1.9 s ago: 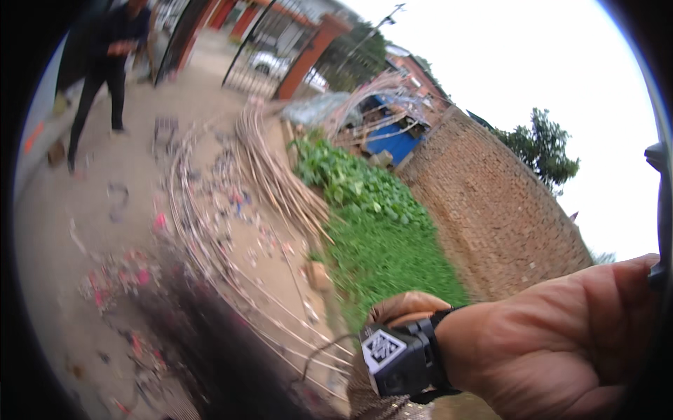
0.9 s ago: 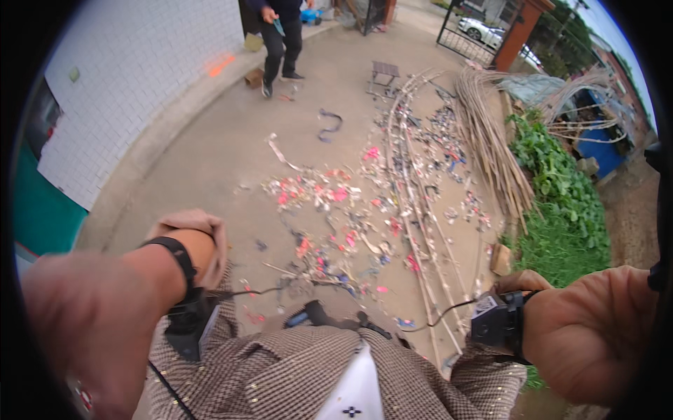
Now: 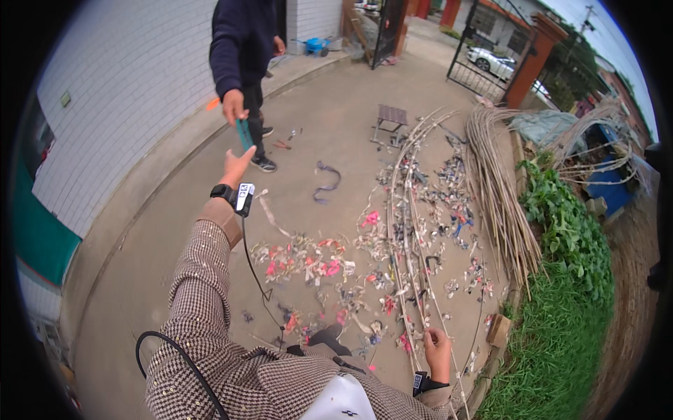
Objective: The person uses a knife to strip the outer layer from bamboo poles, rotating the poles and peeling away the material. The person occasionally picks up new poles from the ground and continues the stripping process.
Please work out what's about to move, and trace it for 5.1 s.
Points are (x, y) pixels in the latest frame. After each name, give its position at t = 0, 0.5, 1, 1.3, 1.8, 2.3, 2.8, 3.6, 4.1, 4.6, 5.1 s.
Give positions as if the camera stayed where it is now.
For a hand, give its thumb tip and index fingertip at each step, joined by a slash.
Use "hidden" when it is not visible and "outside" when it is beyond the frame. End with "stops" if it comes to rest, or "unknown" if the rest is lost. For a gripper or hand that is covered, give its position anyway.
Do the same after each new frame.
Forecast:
teal and black utility knife: (244, 134) (258, 134) (333, 333) (382, 385) outside outside outside (472, 397) outside outside outside
long bamboo pole with cloth ties: hidden hidden (423, 265) (423, 265) (423, 265) (423, 265) (423, 265) (423, 265) (524, 383) hidden outside
whitish-green cloth scrap: hidden hidden hidden hidden hidden hidden (464, 388) (464, 388) (496, 398) outside hidden
left hand: (253, 148)/(232, 150) (257, 158)/(261, 163) (325, 329)/(336, 326) (363, 321)/(379, 305) (380, 396)/(391, 389) (419, 414)/(421, 409) (428, 392)/(426, 386) (385, 394)/(381, 391) (516, 402)/(526, 396) unknown
right hand: (427, 334)/(427, 331) (411, 310)/(412, 308) (330, 341)/(341, 335) (366, 391)/(374, 387) outside outside outside (475, 392)/(473, 390) (531, 416)/(530, 412) outside outside

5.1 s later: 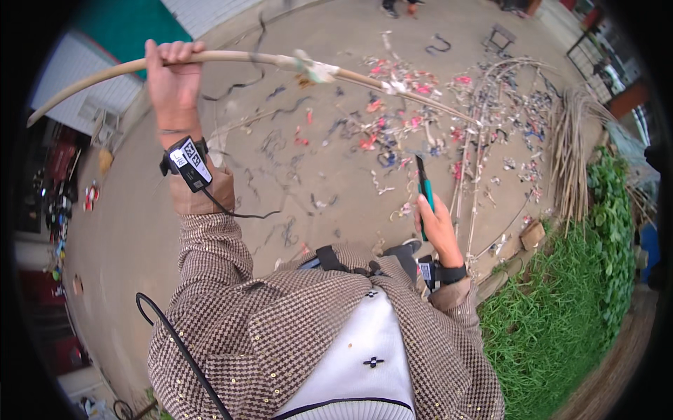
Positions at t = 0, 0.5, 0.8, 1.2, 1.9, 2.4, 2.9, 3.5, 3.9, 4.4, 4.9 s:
teal and black utility knife: (425, 191) (343, 160) (336, 145) (350, 140) (412, 118) (379, 98) (420, 86) (396, 63) (374, 64) (373, 66) (381, 67)
long bamboo pole with cloth ties: (342, 73) (300, 120) (305, 121) (316, 119) (339, 110) (328, 107) (360, 81) (345, 55) (334, 64) (335, 67) (347, 78)
long dark cloth strip: (240, 85) (255, 161) (262, 168) (273, 163) (274, 151) (330, 162) (314, 117) (281, 139) (257, 262) hidden hidden
whitish-green cloth scrap: (313, 70) (319, 122) (328, 123) (338, 122) (343, 117) (350, 116) (353, 75) (340, 54) (324, 64) (323, 67) (333, 67)
left hand: (152, 41)/(166, 58) (176, 107)/(194, 127) (181, 107)/(200, 128) (184, 101)/(203, 127) (178, 89)/(197, 108) (349, 118)/(335, 104) (296, 71)/(302, 65) (246, 224)/(252, 232) (282, 267)/(286, 268) (317, 176)/(312, 176) (331, 75)/(335, 70)
right hand: (421, 197)/(419, 205) (341, 171)/(355, 165) (338, 158)/(354, 153) (350, 149)/(370, 142) (394, 133)/(402, 115) (375, 122)/(377, 112) (413, 108)/(418, 104) (384, 80)/(392, 78) (365, 80)/(374, 76) (368, 84)/(376, 78) (371, 89)/(377, 85)

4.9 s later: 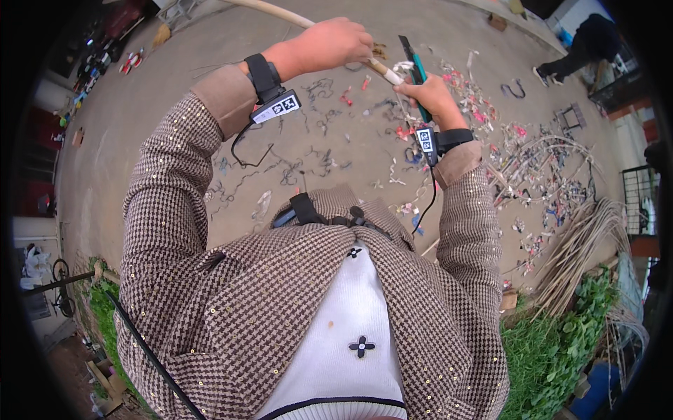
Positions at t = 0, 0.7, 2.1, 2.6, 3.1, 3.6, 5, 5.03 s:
teal and black utility knife: (416, 71) (419, 71) (476, 154) (432, 154) (427, 147) (432, 173) (422, 156) (419, 154)
long bamboo pole with cloth ties: (379, 67) (378, 61) (390, 104) (396, 110) (400, 108) (385, 107) stops
whitish-green cloth scrap: (372, 51) (293, 109) hidden hidden hidden hidden hidden hidden
left hand: (357, 57)/(364, 54) (302, 86)/(313, 73) (332, 56)/(338, 59) (315, 58)/(341, 67) (302, 47)/(332, 55) (287, 45)/(311, 59) (311, 51)/(322, 72) (309, 52)/(320, 75)
right hand: (395, 87)/(405, 87) (396, 85)/(409, 85) (466, 151)/(470, 162) (428, 157)/(443, 166) (422, 152)/(439, 159) (433, 173)/(433, 162) (422, 168)/(431, 160) (419, 166)/(429, 158)

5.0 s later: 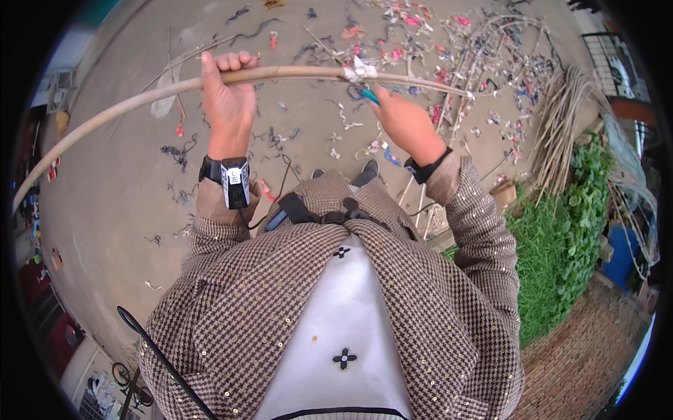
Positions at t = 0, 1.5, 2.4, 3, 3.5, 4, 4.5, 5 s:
teal and black utility knife: (369, 96) (280, 23) (326, 105) (316, 122) (311, 124) (420, 116) (332, 89) (255, 82)
long bamboo pole with cloth ties: (316, 71) (264, 37) (214, 118) (213, 135) (217, 145) (221, 120) (198, 135) (186, 143)
left hand: (196, 57)/(222, 73) (81, 198)/(69, 157) (94, 129)/(137, 139) (96, 155)/(138, 162) (97, 170)/(144, 177) (44, 180)/(78, 185) unknown
right hand: (375, 108)/(381, 95) (289, 48)/(293, 37) (329, 118)/(346, 104) (316, 133)/(331, 116) (316, 134)/(327, 118) (418, 129)/(429, 124) (332, 105)/(331, 84) (257, 101)/(252, 83)

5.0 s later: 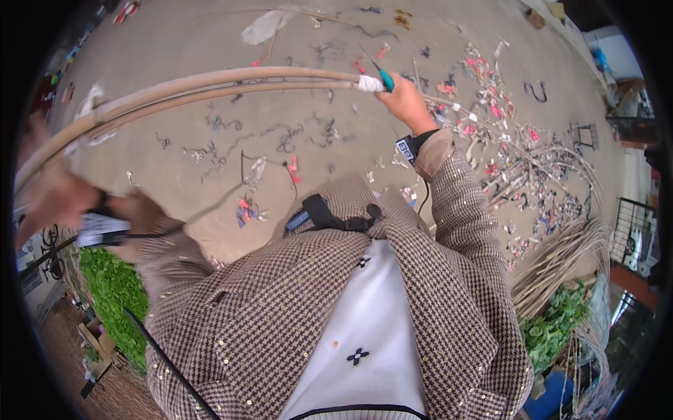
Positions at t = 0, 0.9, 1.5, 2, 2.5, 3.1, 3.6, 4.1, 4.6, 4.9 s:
teal and black utility knife: (385, 79) (390, 93) (390, 95) (386, 97) (382, 97) (454, 99) (500, 50) (473, 124) (459, 89) (464, 72)
long bamboo pole with cloth ties: (294, 78) (284, 76) (280, 86) (284, 89) (284, 92) (291, 97) (317, 86) (342, 74) (366, 61) (376, 36)
right hand: (376, 94)/(381, 78) (389, 103)/(402, 91) (388, 104)/(397, 94) (386, 106)/(392, 91) (379, 107)/(394, 92) (454, 105)/(464, 100) (485, 63)/(495, 65) (479, 107)/(466, 108) (455, 73)/(444, 76) (472, 56)/(467, 56)

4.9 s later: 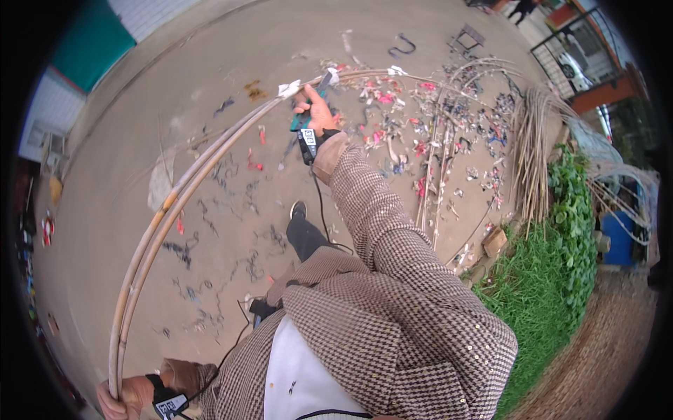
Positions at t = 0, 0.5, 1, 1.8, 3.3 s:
teal and black utility knife: (313, 105) (304, 60) (306, 146) (268, 161) (266, 155)
long bamboo pole with cloth ties: (226, 142) (210, 96) (256, 156) (236, 155) (230, 153)
left hand: outside/(129, 419) (101, 271)/(106, 265) (219, 173)/(218, 162) (235, 159)/(237, 152) (232, 156)/(229, 152)
right hand: (308, 87)/(305, 90) (303, 39)/(298, 40) (301, 133)/(298, 126) (261, 168)/(286, 166) (265, 163)/(282, 155)

